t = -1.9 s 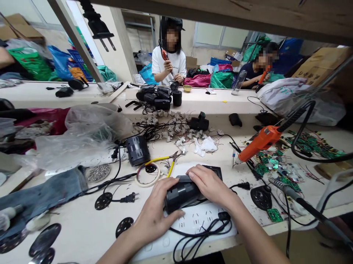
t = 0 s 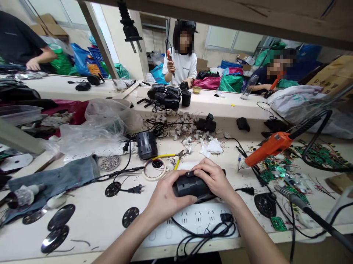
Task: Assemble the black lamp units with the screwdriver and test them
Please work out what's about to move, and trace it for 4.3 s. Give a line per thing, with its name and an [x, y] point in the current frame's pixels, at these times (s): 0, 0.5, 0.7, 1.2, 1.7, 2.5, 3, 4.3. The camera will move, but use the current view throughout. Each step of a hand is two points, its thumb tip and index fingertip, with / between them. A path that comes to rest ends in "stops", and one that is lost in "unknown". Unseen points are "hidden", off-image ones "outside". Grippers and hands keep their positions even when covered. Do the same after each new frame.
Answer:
orange electric screwdriver: [269, 148] [269, 148] [269, 148] [269, 148] [269, 148] [269, 148] [269, 148] [285, 164]
left hand: [192, 197]/[189, 173] [194, 196]/[191, 173] [194, 197]/[190, 174] [198, 196]/[194, 170] [200, 197]/[197, 171] [192, 191]/[189, 167] [196, 190]/[191, 168] [189, 200]/[192, 183]
right hand: [195, 170]/[191, 172] [193, 173]/[192, 175] [195, 167]/[198, 174] [196, 168]/[199, 169] [197, 169]/[200, 170] [191, 168]/[188, 168] [194, 167]/[189, 167] [247, 157]/[258, 148]

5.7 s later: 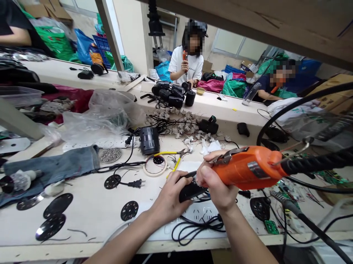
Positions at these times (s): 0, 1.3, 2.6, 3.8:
black lamp unit with cord: [191, 188] [180, 165] [189, 184] [189, 183]
orange electric screwdriver: [243, 168] [265, 153] [268, 150] [268, 150]
left hand: [188, 198]/[194, 179] [173, 162]/[175, 157] [180, 169]/[190, 185] [189, 193]/[189, 172]
right hand: [201, 166]/[207, 158] [248, 152]/[262, 152] [195, 188]/[197, 183] [191, 189]/[188, 178]

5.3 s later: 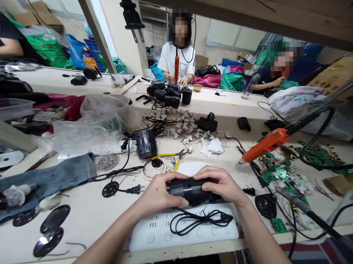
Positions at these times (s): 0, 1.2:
right hand: [201, 188]/[194, 180] [196, 191]/[186, 186]

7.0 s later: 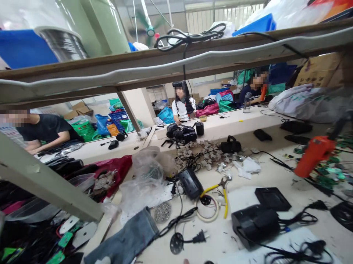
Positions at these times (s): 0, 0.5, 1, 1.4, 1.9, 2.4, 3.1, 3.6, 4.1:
orange electric screwdriver: [314, 156] [314, 156] [327, 155] outside outside [342, 175] [321, 176] [316, 178] [311, 180]

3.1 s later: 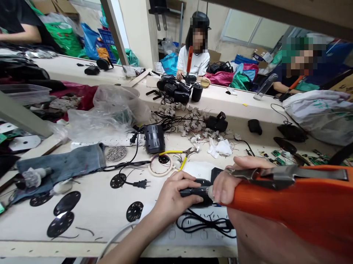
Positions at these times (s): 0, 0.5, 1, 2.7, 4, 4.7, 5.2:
black lamp unit with cord: [196, 193] [195, 192] [193, 192] [194, 191] [197, 199] [202, 225] outside
orange electric screwdriver: hidden [278, 197] [269, 193] [250, 203] [299, 161] stops
left hand: [201, 196]/[202, 189] [200, 195]/[201, 189] [201, 197]/[202, 191] [196, 195]/[198, 183] [199, 219]/[190, 184] outside/[200, 205] outside/[210, 237]

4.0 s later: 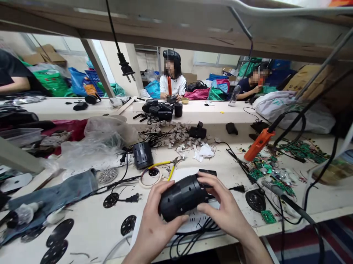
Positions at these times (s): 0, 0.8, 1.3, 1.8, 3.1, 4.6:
black lamp unit with cord: [183, 197] [189, 220] outside hidden outside outside
white crate with striped liner: [320, 246] [320, 246] [320, 246] [320, 246] [320, 246] outside
left hand: [183, 211]/[172, 184] [195, 249]/[184, 200] outside/[196, 226] unknown
right hand: [200, 205]/[196, 182] [203, 213]/[197, 191] outside/[208, 257] [228, 219]/[222, 212] outside outside

